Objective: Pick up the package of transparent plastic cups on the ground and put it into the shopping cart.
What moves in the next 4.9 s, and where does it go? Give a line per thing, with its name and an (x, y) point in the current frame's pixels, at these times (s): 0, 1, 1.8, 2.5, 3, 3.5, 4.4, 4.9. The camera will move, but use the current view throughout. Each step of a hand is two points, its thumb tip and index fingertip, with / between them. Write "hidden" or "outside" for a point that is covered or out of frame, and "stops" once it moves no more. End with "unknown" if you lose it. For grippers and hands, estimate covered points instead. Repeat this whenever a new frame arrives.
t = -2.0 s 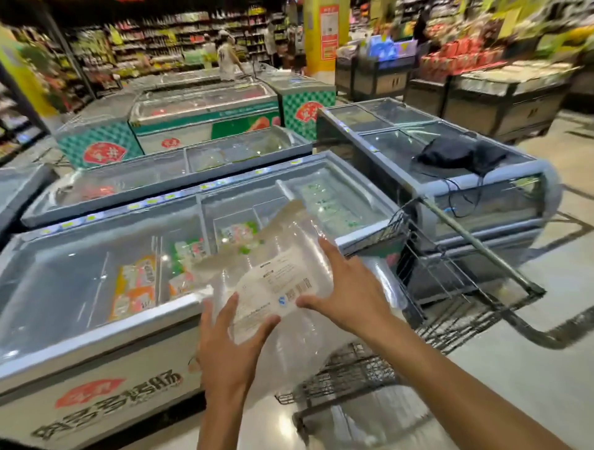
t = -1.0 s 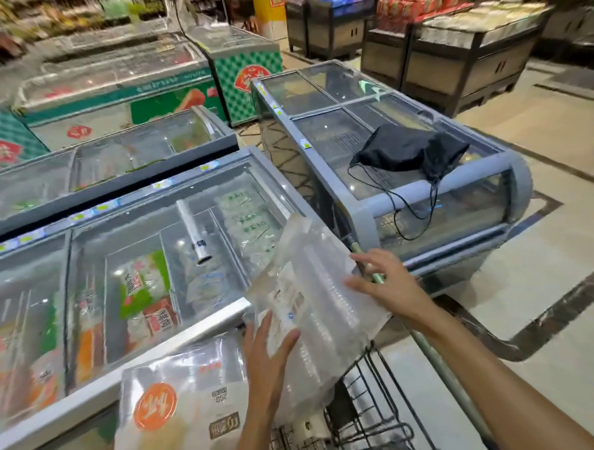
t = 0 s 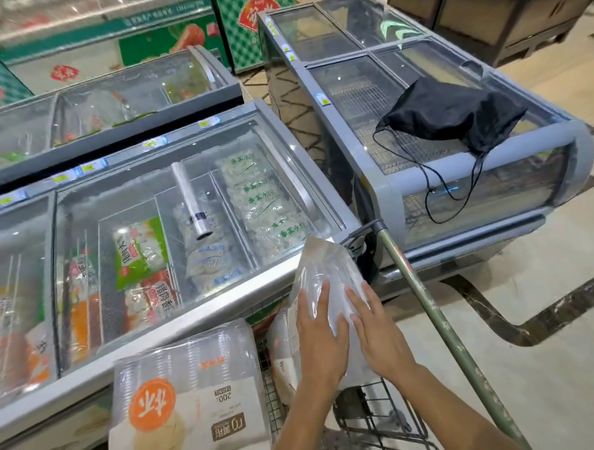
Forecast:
clear pack of plastic cups with white label: (325, 315) (325, 330) hidden hidden hidden hidden hidden hidden
left hand: (341, 311)/(327, 279) (246, 405)/(210, 363) unknown
right hand: (354, 314)/(350, 287) (278, 374)/(292, 317) unknown

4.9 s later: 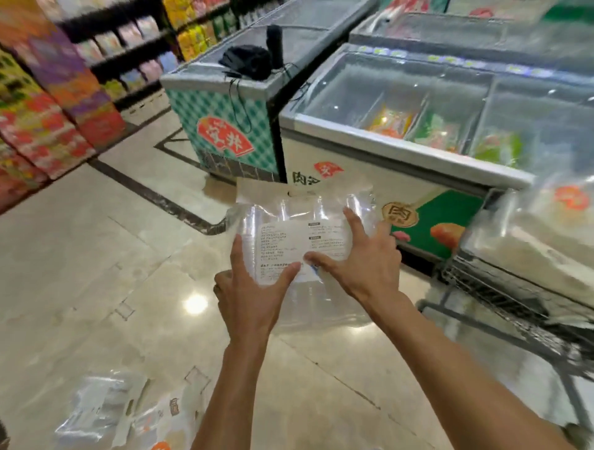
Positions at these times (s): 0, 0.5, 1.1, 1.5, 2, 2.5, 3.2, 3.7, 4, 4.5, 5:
clear pack of plastic cups with white label: (304, 255) (528, 218) outside outside outside outside outside outside stops
left hand: (300, 263)/(239, 233) (560, 213)/(483, 170) outside outside outside outside outside outside/(574, 153) (450, 254)/(402, 246) outside outside
right hand: (307, 250)/(349, 206) (570, 210)/outside outside outside outside outside outside outside (447, 220)/(443, 202) (208, 397)/(215, 356) (74, 403)/(87, 375)

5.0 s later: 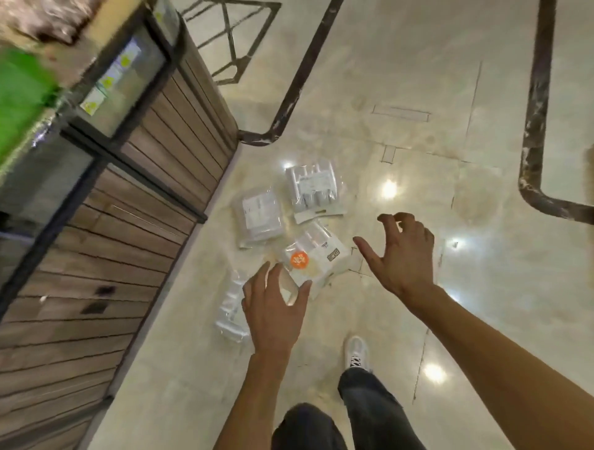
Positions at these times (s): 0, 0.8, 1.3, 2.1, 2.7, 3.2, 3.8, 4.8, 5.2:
pack of plastic cups with orange logo: (314, 254) (308, 251) (346, 230) hidden hidden hidden hidden hidden hidden
left hand: (307, 281)/(281, 264) (310, 260)/(294, 248) (346, 237)/(332, 217) unknown
right hand: (360, 235)/(383, 222) (313, 247)/(323, 227) (352, 226)/(380, 211) unknown

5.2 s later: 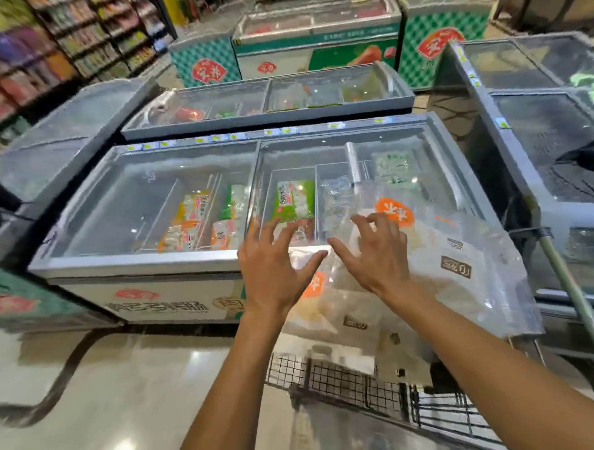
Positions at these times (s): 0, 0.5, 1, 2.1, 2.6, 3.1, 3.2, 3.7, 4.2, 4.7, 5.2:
left hand: (323, 249)/(296, 227) outside outside unknown
right hand: (332, 240)/(352, 224) outside/(44, 381) outside outside outside outside outside outside outside outside outside

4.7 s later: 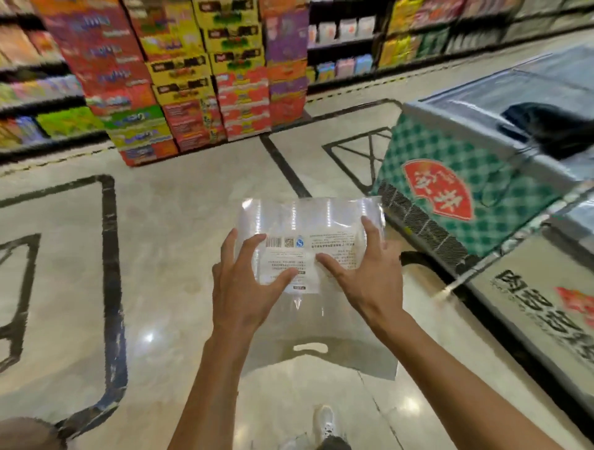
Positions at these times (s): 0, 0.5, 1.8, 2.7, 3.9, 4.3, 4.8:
clear pack of plastic cups with white label: (311, 274) outside hidden hidden hidden hidden hidden
left hand: (296, 270)/(266, 233) outside unknown
right hand: (319, 254)/(365, 215) outside unknown

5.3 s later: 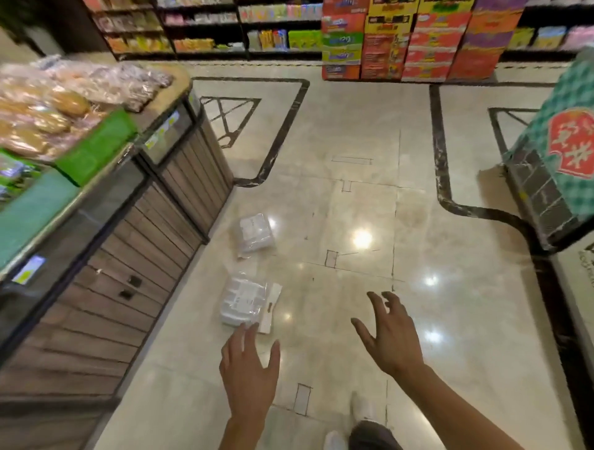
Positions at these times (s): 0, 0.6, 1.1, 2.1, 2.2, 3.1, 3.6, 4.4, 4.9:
clear pack of plastic cups with white label: (249, 302) (249, 302) (245, 303) (335, 166) (358, 167) outside outside outside hidden
left hand: (278, 345)/(259, 327) (237, 273)/(226, 271) (240, 302)/(224, 306) (317, 163)/(307, 133) (336, 159)/(333, 124) unknown
right hand: (353, 318)/(369, 297) (248, 251)/(256, 243) (242, 291)/(243, 273) (325, 148)/(380, 127) (346, 147)/(418, 126) unknown

